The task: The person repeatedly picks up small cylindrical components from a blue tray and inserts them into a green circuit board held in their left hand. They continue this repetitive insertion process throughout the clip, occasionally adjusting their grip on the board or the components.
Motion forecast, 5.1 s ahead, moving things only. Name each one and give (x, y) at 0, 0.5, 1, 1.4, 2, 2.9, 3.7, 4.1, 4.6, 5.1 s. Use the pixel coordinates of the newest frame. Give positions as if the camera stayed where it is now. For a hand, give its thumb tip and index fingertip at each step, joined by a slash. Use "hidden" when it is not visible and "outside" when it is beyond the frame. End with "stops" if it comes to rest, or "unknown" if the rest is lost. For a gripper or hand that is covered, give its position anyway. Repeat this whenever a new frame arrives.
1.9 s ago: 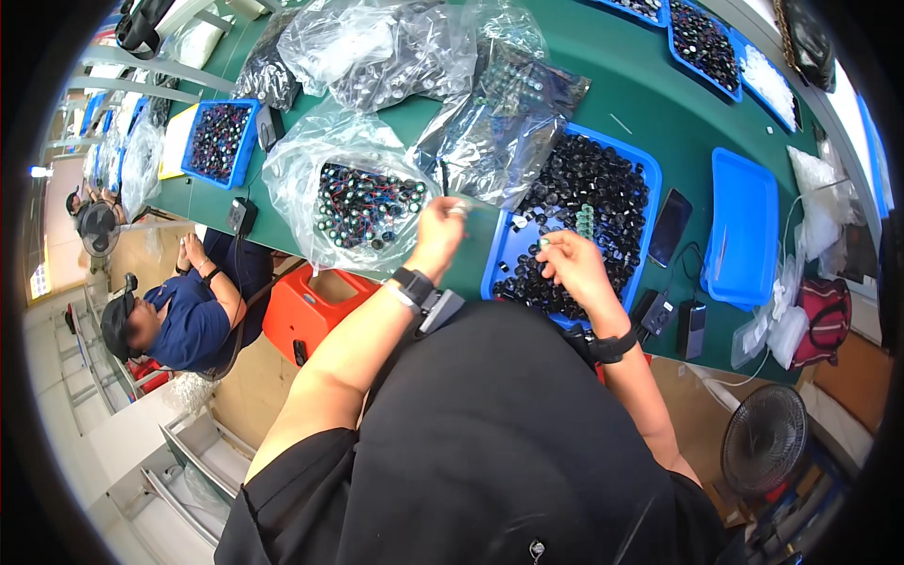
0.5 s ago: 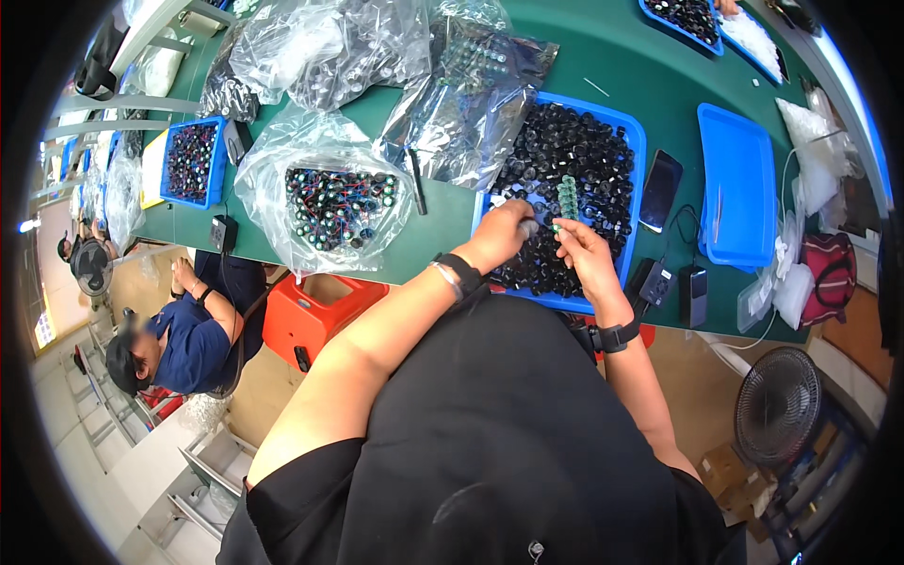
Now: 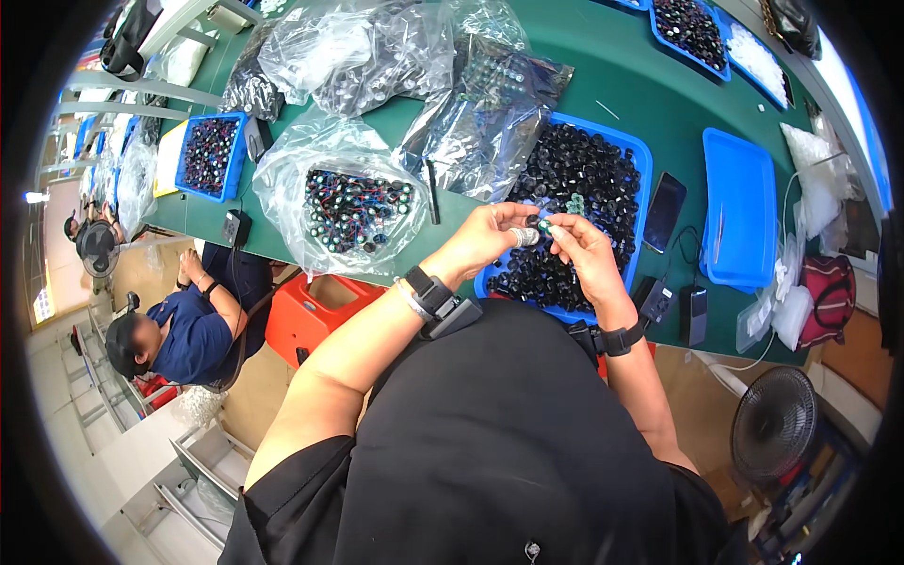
small black round cap: (533, 222) (534, 221) (532, 231) (431, 204) (312, 186) hidden hidden hidden hidden hidden
small black round cap: hidden hidden hidden hidden hidden (527, 240) (525, 225) (529, 233) (524, 233) (531, 219)
small round wired circuit board: hidden hidden hidden (559, 228) (563, 236) (539, 245) (535, 229) (530, 233) (526, 233) (533, 220)
left hand: (535, 236)/(540, 213) (534, 237)/(535, 212) (527, 229)/(527, 223) (438, 197)/(439, 194) (331, 183)/(318, 181) (517, 237)/(520, 232) (521, 244)/(528, 218) (517, 247)/(533, 223) (515, 244)/(529, 223) (522, 227)/(537, 205)
right hand: (555, 229)/(549, 224) (546, 229)/(546, 229) (536, 241)/(531, 237) (561, 232)/(554, 225) (567, 237)/(561, 233) (549, 248)/(542, 242) (548, 233)/(545, 230) (542, 236)/(541, 232) (534, 234)/(535, 233) (546, 222)/(544, 217)

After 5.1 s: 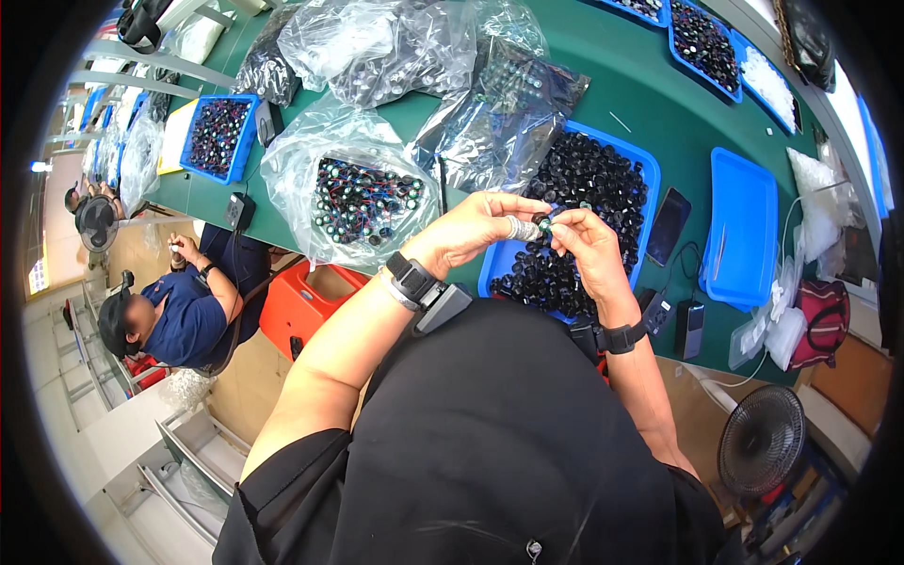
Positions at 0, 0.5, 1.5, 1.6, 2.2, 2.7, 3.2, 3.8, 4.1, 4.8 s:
slim black hand tool: (442, 185) (442, 185) (442, 185) (442, 185) (430, 187) (439, 197) (453, 230) (451, 231) (457, 208) (409, 199)
small black round cap: (542, 223) (544, 228) (472, 221) (468, 226) (466, 235) (473, 233) stops
small round wired circuit board: (544, 225) hidden hidden hidden hidden (473, 233) stops
left hand: (533, 231)/(549, 210) (537, 233)/(541, 218) (467, 222)/(473, 215) (463, 225)/(469, 218) (466, 246)/(463, 228) (471, 249)/(468, 226) (469, 242)/(470, 226) (469, 244)/(470, 227) (465, 240)/(463, 219) (472, 244)/(471, 221)
right hand: (557, 227)/(554, 222) (548, 231)/(547, 230) (539, 241)/(538, 238) (534, 242)/(536, 235) (441, 189)/(457, 185) (477, 207)/(485, 206) (489, 239)/(493, 231) (490, 249)/(490, 243) (484, 214)/(490, 211) (476, 225)/(476, 228)

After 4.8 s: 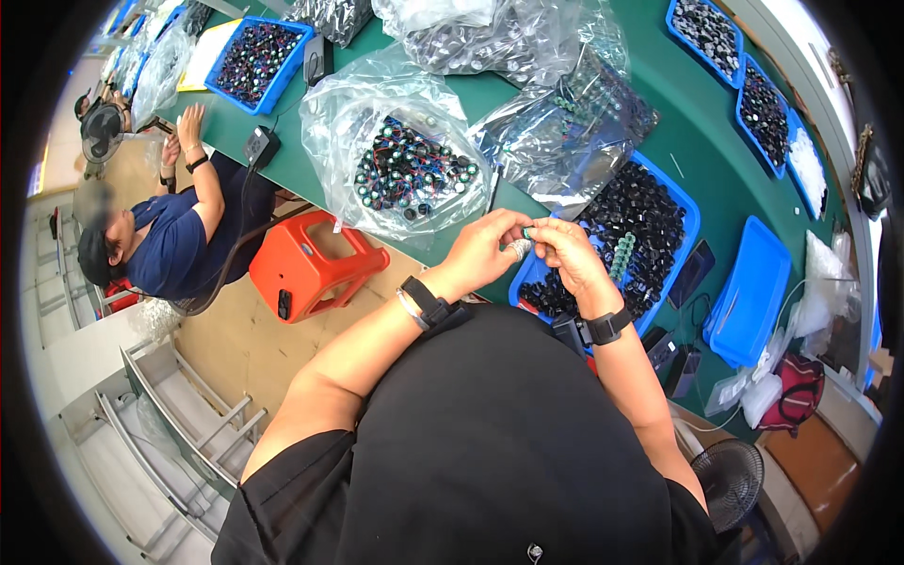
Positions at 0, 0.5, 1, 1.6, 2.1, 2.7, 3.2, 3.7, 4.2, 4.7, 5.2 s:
clear plastic bag of wired components: (400, 150) (400, 150) (400, 150) (400, 150) (400, 150) (400, 150) (400, 150) (396, 152) (394, 151) (352, 101) (359, 135)
small black round cap: (528, 232) (521, 234) (526, 233) (511, 223) (529, 236) (532, 236) (525, 235) hidden hidden hidden hidden
small round wired circuit board: (528, 232) (521, 234) (526, 233) (511, 223) (529, 236) (532, 236) (525, 235) hidden hidden hidden hidden
left hand: (522, 247)/(528, 224) (515, 250)/(522, 226) (523, 249)/(526, 227) (510, 241)/(509, 219) (521, 255)/(533, 227) (527, 254)/(541, 228) (519, 249)/(530, 228) (400, 216)/(407, 226) (377, 199)/(384, 208) (252, 126)/(264, 116) (321, 196)/(329, 192)
right hand: (532, 230)/(529, 232) (525, 230)/(520, 234) (538, 235)/(525, 234) (541, 230)/(529, 230) (540, 242)/(529, 243) (545, 241)/(536, 254) (539, 242)/(529, 247) (514, 227)/(513, 224) (478, 188)/(493, 180) (477, 87)/(479, 92) (431, 127)/(444, 145)

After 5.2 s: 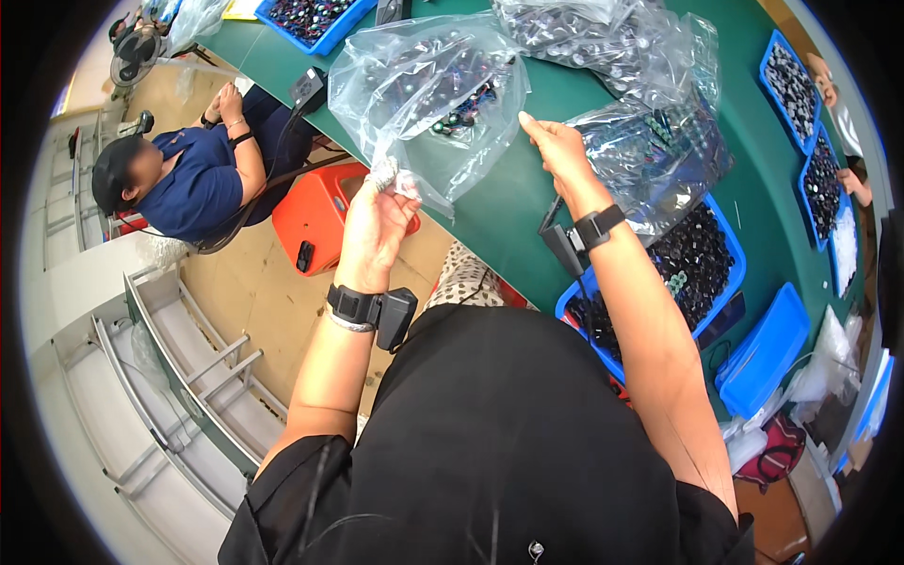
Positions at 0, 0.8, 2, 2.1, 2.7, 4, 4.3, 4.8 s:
clear plastic bag of wired components: (435, 102) (495, 124) (513, 139) stops
small round wired circuit board: hidden hidden (679, 304) (675, 309) (657, 297) (653, 307) (654, 302) hidden
left hand: (385, 164)/(395, 162) (504, 254)/(497, 266) (594, 292)/(606, 281) (592, 291)/(605, 280) (588, 282)/(594, 277) (637, 307)/(647, 287) (645, 311)/(654, 289) (648, 308)/(656, 288)
right hand: (520, 114)/(526, 135) (615, 146)/(617, 135) (680, 307)/(681, 293) (676, 310)/(677, 298) (656, 304)/(654, 292) (659, 312)/(656, 301) (663, 310)/(660, 303) (657, 304)/(658, 302)

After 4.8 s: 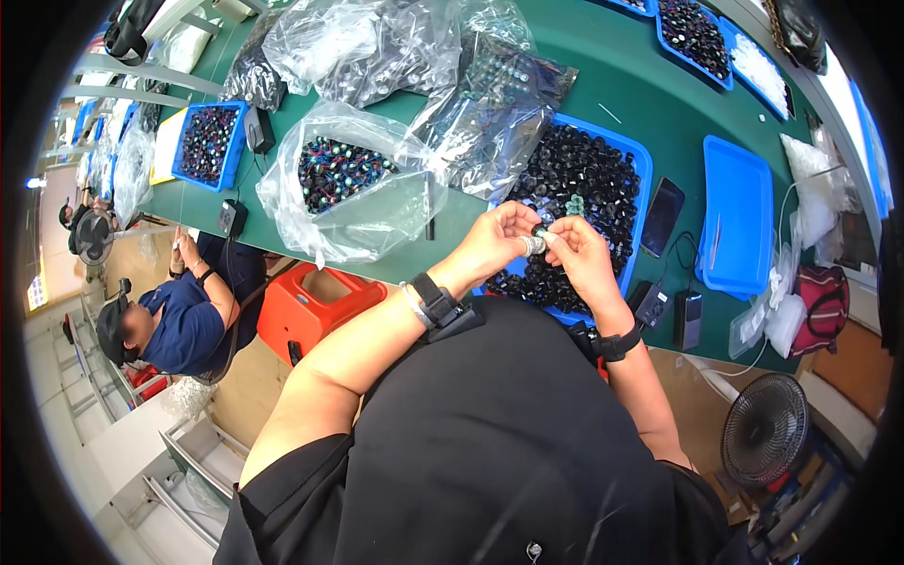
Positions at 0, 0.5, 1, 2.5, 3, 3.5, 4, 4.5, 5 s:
slim black hand tool: (429, 209) (429, 209) (429, 209) (429, 209) (429, 209) (429, 209) (429, 209) (431, 216) (467, 204)
small black round cap: (541, 232) (534, 230) (402, 185) hidden hidden hidden hidden hidden hidden
small black round cap: hidden hidden hidden (538, 231) (542, 224) (542, 226) (478, 219) (439, 257) (458, 238)
small round wired circuit board: hidden hidden (571, 229) (553, 239) (544, 228) hidden hidden hidden hidden
left hand: (540, 244)/(539, 222) (530, 232)/(529, 219) (401, 181)/(401, 177) (529, 240)/(540, 222) (534, 242)/(542, 216) (537, 231)/(535, 217) (481, 225)/(482, 209) (438, 257)/(440, 250) (459, 242)/(457, 236)
right hand: (548, 235)/(549, 233) (540, 238)/(537, 237) (575, 230)/(572, 225) (559, 242)/(556, 235) (552, 232)/(551, 225) (540, 234)/(542, 222) (536, 238)/(532, 231) (439, 218)/(449, 203) (480, 215)/(487, 209)

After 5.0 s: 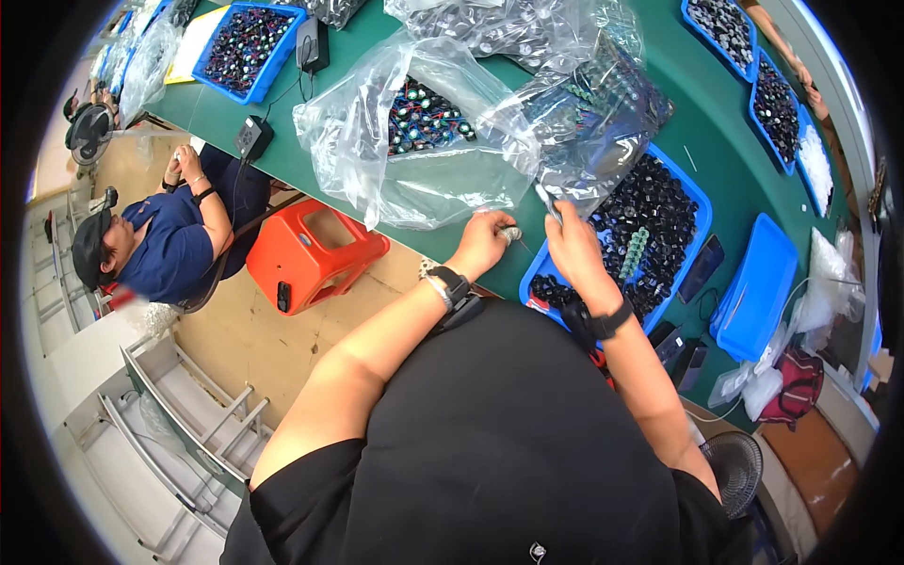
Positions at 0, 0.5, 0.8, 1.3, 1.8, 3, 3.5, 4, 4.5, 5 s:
slim black hand tool: (551, 206) (539, 241) (531, 237) (519, 227) (513, 228) (541, 216) (532, 201) hidden hidden hidden
small black round cap: (511, 229) (514, 224) (515, 224) (515, 223) (514, 222) (536, 241) (470, 169) hidden hidden hidden
left hand: (512, 233)/(510, 225) (504, 237)/(511, 210) (507, 236)/(516, 214) (508, 234)/(516, 215) (515, 231)/(517, 215) (534, 254)/(541, 234) (477, 184)/(471, 161) (484, 261)/(487, 222) (470, 232)/(478, 202) (605, 243)/(618, 217)
right hand: (553, 218)/(557, 212) (542, 249)/(543, 236) (537, 245)/(537, 235) (533, 245)/(530, 237) (519, 247)/(522, 235) (540, 237)/(551, 245) (532, 205)/(527, 209) (628, 247)/(629, 244) (623, 240)/(637, 245) (654, 252)/(652, 247)

